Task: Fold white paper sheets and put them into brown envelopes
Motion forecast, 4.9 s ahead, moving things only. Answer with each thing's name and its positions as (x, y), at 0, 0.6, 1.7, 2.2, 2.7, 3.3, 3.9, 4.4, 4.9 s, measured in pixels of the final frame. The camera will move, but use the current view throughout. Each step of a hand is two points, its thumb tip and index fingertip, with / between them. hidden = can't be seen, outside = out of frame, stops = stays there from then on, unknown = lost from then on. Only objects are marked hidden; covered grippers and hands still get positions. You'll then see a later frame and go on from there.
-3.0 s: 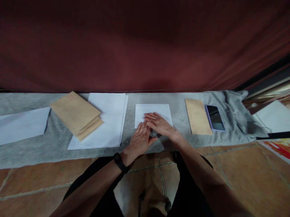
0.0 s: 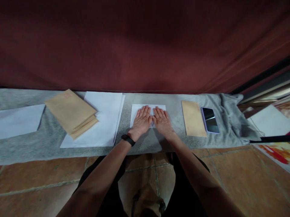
left hand: (150, 117)/(150, 109) (147, 114)/(144, 106) (145, 114)/(138, 106) (144, 117)/(139, 111) (150, 124)/(146, 115) (145, 118)/(140, 111) (148, 116)/(148, 109) (150, 118)/(149, 110) (151, 119)/(150, 110)
right hand: (154, 117)/(154, 110) (152, 115)/(156, 107) (162, 115)/(167, 108) (162, 120)/(166, 113) (152, 125)/(154, 117) (162, 118)/(165, 111) (151, 115)/(151, 109) (154, 115)/(155, 108) (158, 116)/(161, 109)

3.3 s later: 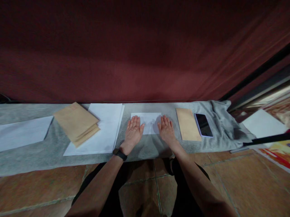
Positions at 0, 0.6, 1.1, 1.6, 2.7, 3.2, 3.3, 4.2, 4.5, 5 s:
left hand: (143, 125)/(139, 118) (146, 124)/(146, 117) (148, 125)/(147, 118) (149, 126)/(147, 117) (147, 125)/(147, 117) (147, 126)/(144, 118) (147, 126)/(144, 118) (146, 127)/(147, 119) (147, 127)/(148, 120) (149, 128)/(148, 121)
right hand: (159, 125)/(161, 118) (149, 122)/(149, 117) (152, 122)/(153, 116) (155, 123)/(158, 116) (150, 126)/(150, 120) (155, 127)/(156, 119) (156, 127)/(158, 119) (149, 127)/(148, 120) (149, 126)/(149, 119) (151, 125)/(152, 117)

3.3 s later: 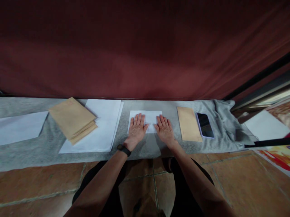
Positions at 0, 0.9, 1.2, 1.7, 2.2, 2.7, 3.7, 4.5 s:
right hand: (156, 126)/(158, 118) (148, 126)/(148, 119) (149, 124)/(149, 117) (151, 124)/(151, 116) (155, 123)/(156, 116) (158, 123)/(162, 116) (151, 124)/(153, 117) (162, 122)/(163, 121)

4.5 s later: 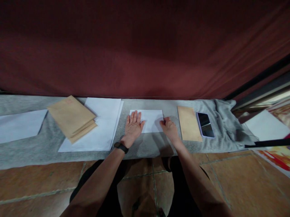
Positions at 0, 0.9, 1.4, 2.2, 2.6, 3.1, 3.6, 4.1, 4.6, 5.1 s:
folded white paper sheet: (147, 121) (154, 114) (158, 111) (142, 110) (148, 120) (147, 125) stops
left hand: (143, 121)/(140, 113) (154, 126)/(150, 114) (151, 125)/(151, 112) (143, 117)/(142, 116) (135, 116)/(133, 112) (135, 124)/(131, 111) (133, 125)/(131, 116) (150, 126)/(146, 117) (144, 125)/(138, 116) (136, 124)/(131, 116)
right hand: (162, 122)/(164, 120) (168, 115)/(167, 116) (168, 115)/(168, 114) (161, 116)/(157, 117) (160, 123)/(158, 120) (163, 125)/(160, 119) (154, 123)/(152, 116) (150, 127)/(147, 119) (152, 126)/(155, 117) (156, 126)/(160, 117)

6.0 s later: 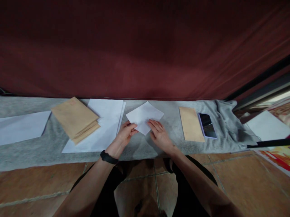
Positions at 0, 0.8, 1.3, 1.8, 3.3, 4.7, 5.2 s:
folded white paper sheet: (145, 117) (152, 121) stops
left hand: (138, 126)/(136, 122) (141, 131)/(142, 130) (141, 128)/(142, 128) (141, 125)/(142, 123) (154, 135)/(156, 124) (149, 128)/(148, 119) (148, 126)/(147, 117)
right hand: (153, 133)/(147, 123) (161, 129)/(157, 130) (163, 129)/(161, 131) (163, 127)/(162, 130) (152, 130)/(154, 121) (156, 129)/(158, 120) (158, 128)/(159, 120)

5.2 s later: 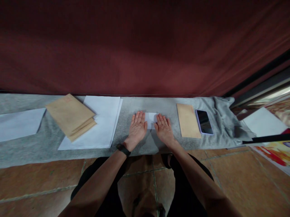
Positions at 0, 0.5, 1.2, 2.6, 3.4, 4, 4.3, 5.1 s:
left hand: (146, 123)/(144, 114) (149, 122)/(148, 114) (149, 124)/(144, 114) (151, 128)/(150, 118) (161, 141)/(161, 129) (161, 144)/(161, 131) (156, 133)/(158, 133) (149, 125)/(145, 116)

